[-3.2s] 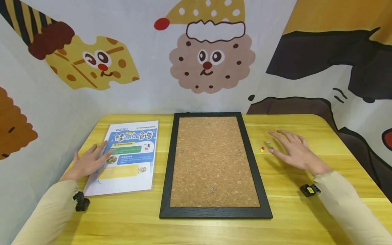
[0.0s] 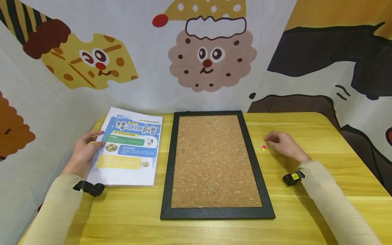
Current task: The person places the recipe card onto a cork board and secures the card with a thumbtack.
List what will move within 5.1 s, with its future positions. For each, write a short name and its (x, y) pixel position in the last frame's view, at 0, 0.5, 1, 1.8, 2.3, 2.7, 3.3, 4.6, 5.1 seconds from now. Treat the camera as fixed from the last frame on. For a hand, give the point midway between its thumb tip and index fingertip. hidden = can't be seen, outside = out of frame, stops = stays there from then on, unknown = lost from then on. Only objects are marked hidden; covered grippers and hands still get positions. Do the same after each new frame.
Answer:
laminated recipe card: (127, 146) (128, 142) (133, 142) (156, 142) (170, 143) (183, 144) (198, 145) (213, 151) (215, 154)
white thumbtack: (266, 141) (269, 137) (272, 133) (264, 127) (256, 123) (249, 119) (242, 116) (217, 120) (211, 121)
left hand: (103, 137) (103, 132) (105, 130) (130, 131) (144, 132) (158, 132) (175, 134) (188, 147) (186, 147)
right hand: (268, 141) (269, 137) (272, 134) (264, 128) (257, 123) (250, 120) (242, 116) (218, 121) (211, 122)

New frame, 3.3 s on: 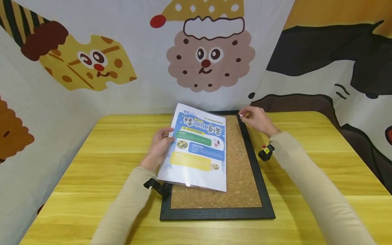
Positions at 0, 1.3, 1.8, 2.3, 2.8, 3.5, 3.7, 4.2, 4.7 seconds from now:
laminated recipe card: (197, 146) (212, 151) (214, 154) (212, 155) stops
white thumbtack: (241, 116) (217, 120) (210, 121) (205, 121) stops
left hand: (174, 134) (187, 147) (186, 148) stops
right hand: (242, 116) (218, 121) (210, 122) (206, 122) stops

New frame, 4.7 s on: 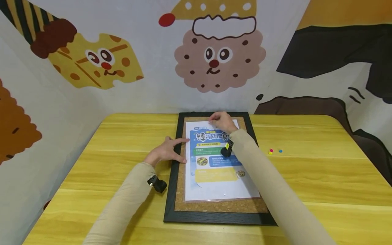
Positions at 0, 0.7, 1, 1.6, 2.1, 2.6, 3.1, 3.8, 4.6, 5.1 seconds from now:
right hand: (211, 121) (211, 122) (211, 122) (210, 123) (210, 122) (216, 120) (221, 127) (227, 136) (244, 142) (258, 145)

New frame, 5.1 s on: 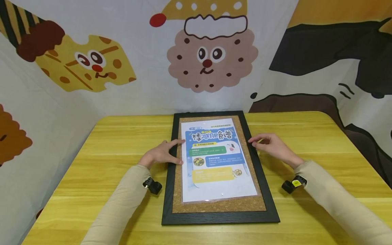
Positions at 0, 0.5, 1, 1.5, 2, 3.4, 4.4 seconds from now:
blue thumbtack: (276, 148) (276, 148) (276, 148) (276, 148) (275, 148) (246, 138) (224, 138)
right hand: (253, 143) (265, 141) (274, 141) (277, 145) (276, 147) (245, 137) (225, 139)

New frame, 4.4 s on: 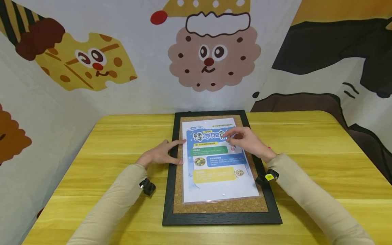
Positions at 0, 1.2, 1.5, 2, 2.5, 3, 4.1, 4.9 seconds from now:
blue thumbtack: (226, 138) (202, 145) (195, 147) (189, 149) (185, 151) (184, 152) stops
right hand: (227, 139) (201, 146) (196, 148) (188, 151) (186, 152) (184, 154) stops

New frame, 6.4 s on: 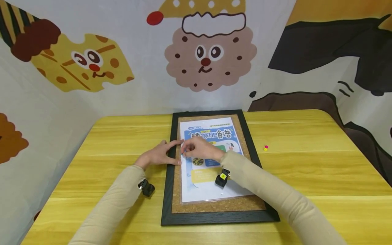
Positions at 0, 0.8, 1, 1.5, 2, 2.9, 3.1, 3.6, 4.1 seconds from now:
right hand: (183, 155) (195, 152) (198, 152) (206, 151) (215, 148) (233, 144) (236, 143) (247, 140) (258, 139)

